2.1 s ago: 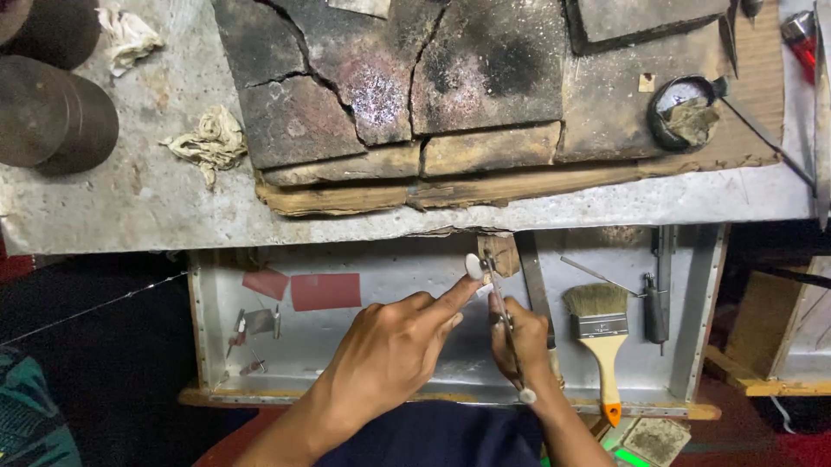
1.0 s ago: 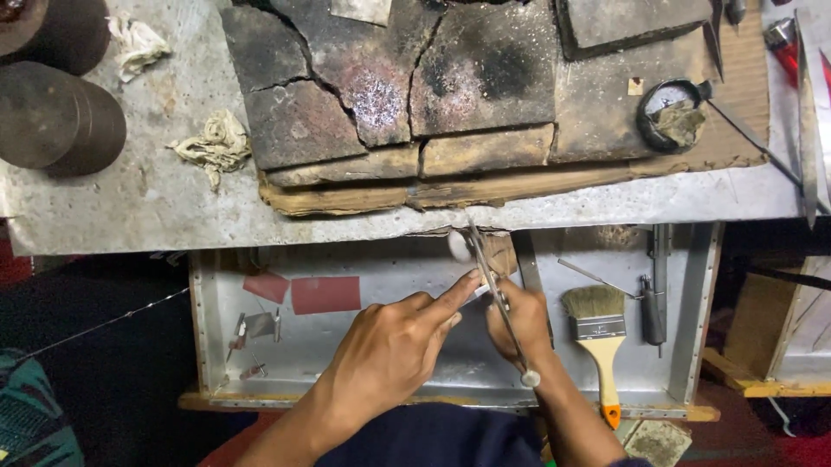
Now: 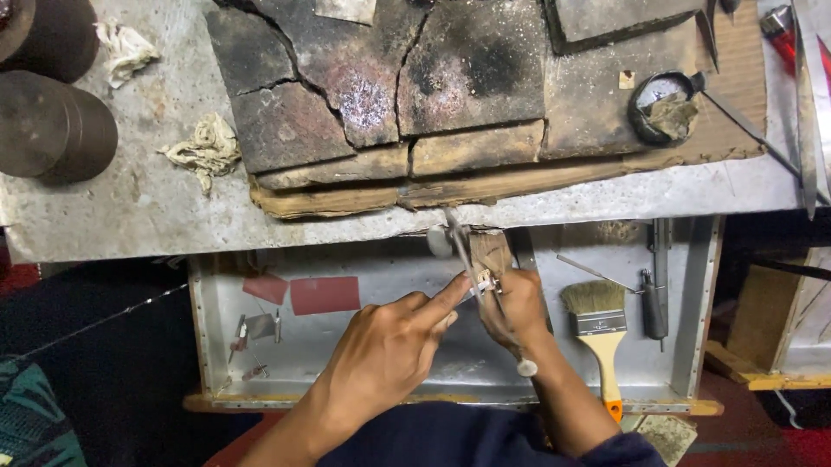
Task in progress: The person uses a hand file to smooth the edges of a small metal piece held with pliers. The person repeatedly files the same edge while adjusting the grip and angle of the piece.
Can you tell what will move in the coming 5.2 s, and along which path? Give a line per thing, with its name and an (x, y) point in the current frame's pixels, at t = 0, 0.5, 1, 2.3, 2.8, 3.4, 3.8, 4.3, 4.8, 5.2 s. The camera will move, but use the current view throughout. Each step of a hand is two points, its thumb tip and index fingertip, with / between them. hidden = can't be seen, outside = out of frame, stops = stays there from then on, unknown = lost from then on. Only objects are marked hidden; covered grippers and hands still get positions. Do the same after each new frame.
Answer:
jeweler's saw frame: (490, 298) (489, 305) (490, 304) (488, 300) (484, 297) (494, 321) (482, 307) (482, 304) (474, 313) (457, 314)
right hand: (484, 283)/(499, 305) (486, 285)/(504, 303) (481, 284)/(491, 300) (497, 290)/(506, 305) (492, 290)/(494, 299) (487, 302)/(489, 322) (479, 290)/(487, 306) (483, 291)/(479, 293) (490, 293)/(484, 294) (481, 286)/(491, 300)

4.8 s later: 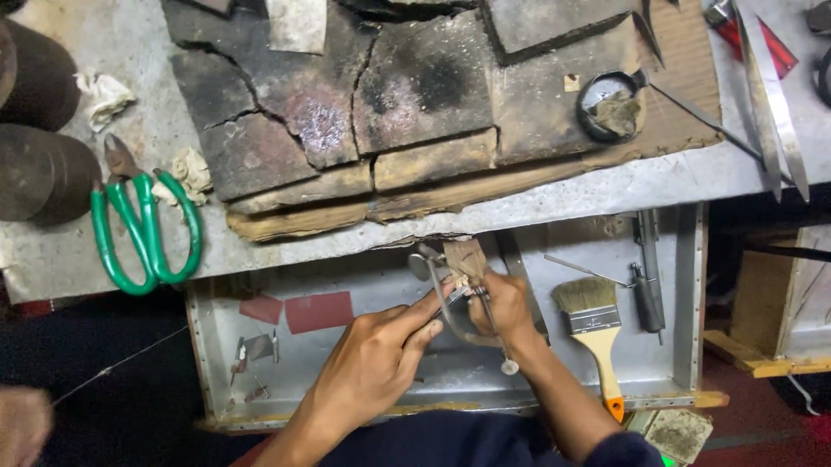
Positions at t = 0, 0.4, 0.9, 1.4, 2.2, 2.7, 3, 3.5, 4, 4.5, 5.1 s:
jeweler's saw frame: (469, 315) (450, 317) (448, 314) (453, 316) (435, 317) (438, 320) (468, 319) (474, 316) (495, 309) (513, 296) (511, 302)
right hand: (483, 295)/(478, 296) (472, 288)/(483, 302) (473, 287)/(476, 293) (480, 290)/(474, 293) (469, 288)/(471, 296) (470, 284)/(477, 294) (480, 288)/(488, 309) (483, 287)/(492, 307) (487, 290)/(500, 310) (498, 285)/(497, 299) (501, 293)/(489, 293)

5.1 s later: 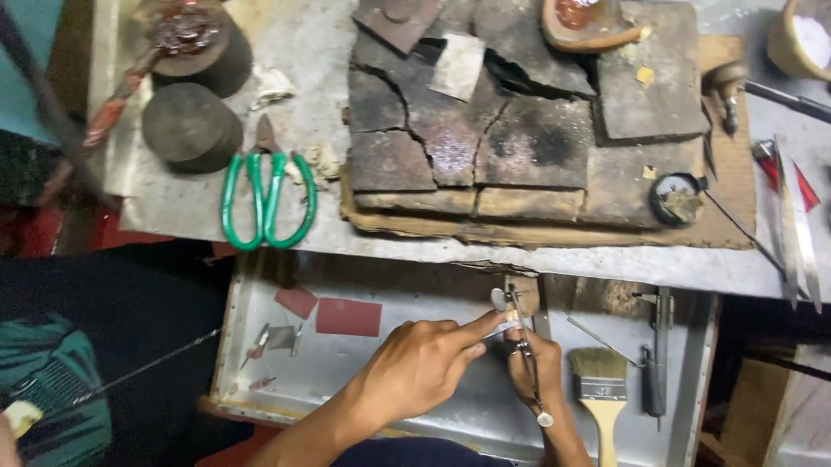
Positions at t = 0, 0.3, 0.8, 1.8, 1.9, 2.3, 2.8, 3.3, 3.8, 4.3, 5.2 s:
jeweler's saw frame: (526, 353) (523, 359) (513, 355) (503, 359) (508, 365) (506, 360) (507, 365) (503, 359) (506, 363) (503, 356) (498, 354)
right hand: (518, 342)/(507, 339) (522, 353)/(506, 342) (507, 346)/(522, 355) (509, 343)/(502, 349) (509, 340)/(509, 362) (506, 336)/(508, 357) (508, 340)/(515, 364) (508, 335)/(506, 357) (513, 350)/(505, 350) (505, 342)/(498, 343) (510, 346)/(499, 345)

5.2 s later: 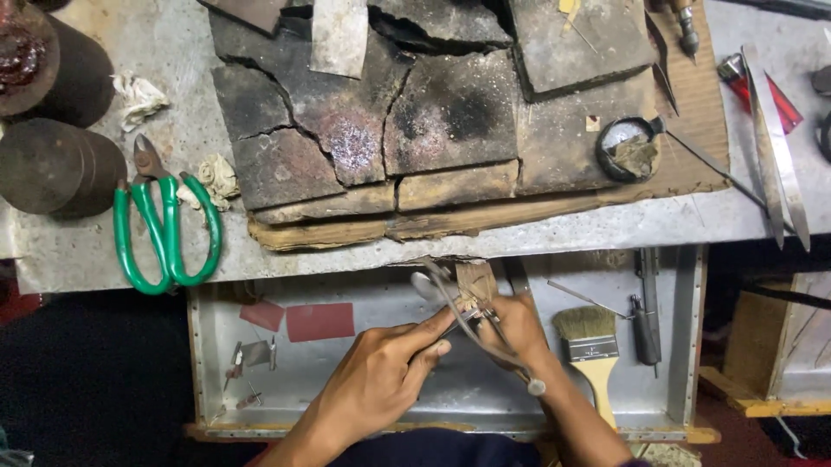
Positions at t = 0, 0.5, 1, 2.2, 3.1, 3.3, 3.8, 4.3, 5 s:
jeweler's saw frame: (482, 330) (473, 334) (475, 330) (506, 311) (485, 323) (477, 330) (476, 326) (492, 347) (494, 337)
left hand: (442, 352)/(457, 306) (433, 351)/(464, 300) (440, 350)/(461, 299) (437, 347)/(462, 299) (434, 351)/(456, 307) (437, 351)/(460, 302) (440, 353)/(460, 305) (439, 345)/(442, 340) (443, 348)/(459, 307)
right hand: (493, 319)/(482, 320) (489, 314)/(496, 321) (493, 316)/(476, 307) (470, 303)/(454, 291) (484, 304)/(498, 320) (483, 308)/(490, 326) (491, 310)/(497, 326) (480, 301)/(485, 320) (501, 318)/(497, 318)

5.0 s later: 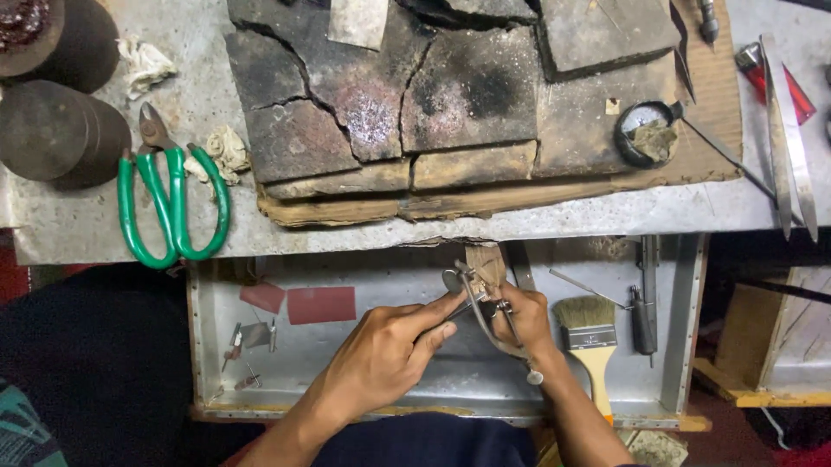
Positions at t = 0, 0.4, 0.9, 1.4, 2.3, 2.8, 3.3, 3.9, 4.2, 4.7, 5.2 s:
jeweler's saw frame: (495, 324) (468, 319) (469, 319) (489, 322) (635, 415) (541, 319) (511, 312) stops
steel gripping tweezers: (462, 307) (467, 307) (468, 307) (465, 308) (466, 332) (460, 300) (458, 305) stops
small gold metal piece: (478, 288) (479, 290) (479, 290) (479, 290) (496, 321) (478, 289) stops
left hand: (450, 331)/(467, 290) (442, 335)/(467, 287) (443, 336)/(470, 287) (447, 335)/(466, 293) (443, 359)/(464, 318) (432, 338)/(462, 286) stops
right hand: (502, 306)/(498, 306) (501, 304)/(502, 306) (505, 297)/(492, 299) (489, 306)/(494, 307) (484, 329)/(495, 307) (483, 305)/(482, 325) (473, 298)/(470, 312) (476, 296)/(475, 313) (476, 294)/(474, 307) (478, 290)/(480, 308) (480, 290)/(472, 281)

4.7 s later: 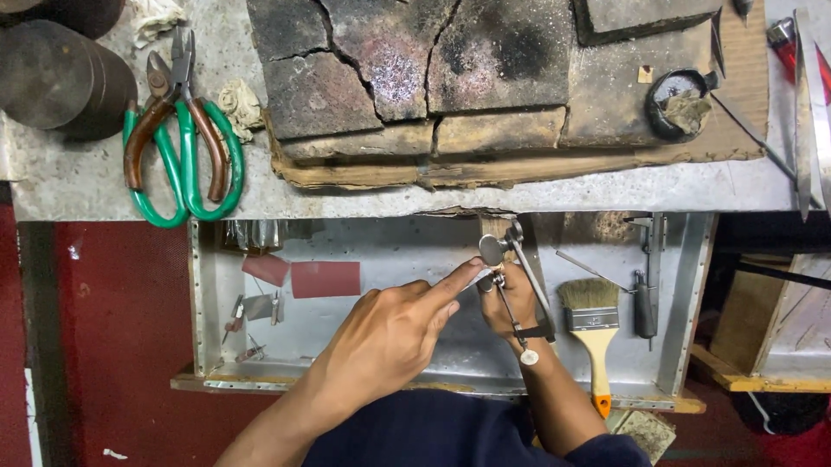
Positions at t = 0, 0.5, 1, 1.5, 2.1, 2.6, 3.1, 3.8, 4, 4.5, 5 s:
jeweler's saw frame: (522, 291) (522, 292) (516, 296) (514, 303) (511, 296) (518, 292) (512, 298) (518, 296) (536, 326) (653, 404) (679, 409)
steel gripping tweezers: (474, 280) (474, 280) (471, 283) (470, 286) (470, 285) (472, 282) (466, 286) (471, 285) (474, 278) (469, 307) (466, 320)
small gold metal piece: (497, 269) (497, 267) (495, 267) (496, 267) (494, 265) (497, 266) (494, 267) (497, 264) (495, 268) (505, 315) (500, 315)
left hand: (446, 311)/(479, 261) (447, 312)/(479, 260) (448, 313)/(477, 267) (449, 312)/(476, 265) (450, 314)/(475, 265) (451, 311)/(476, 264) (448, 310)/(469, 268) (451, 313)/(478, 264) (445, 316)/(477, 264) (435, 338)/(469, 293) (430, 346)/(474, 304)
right hand: (486, 268)/(487, 287) (488, 269)/(480, 259) (494, 291)/(486, 281) (489, 283)/(488, 291) (492, 280)/(484, 285) (487, 273)/(481, 270) (490, 279)/(489, 287) (490, 283)/(486, 290) (491, 298)/(489, 283) (500, 326)/(503, 301) (495, 326)/(499, 299)

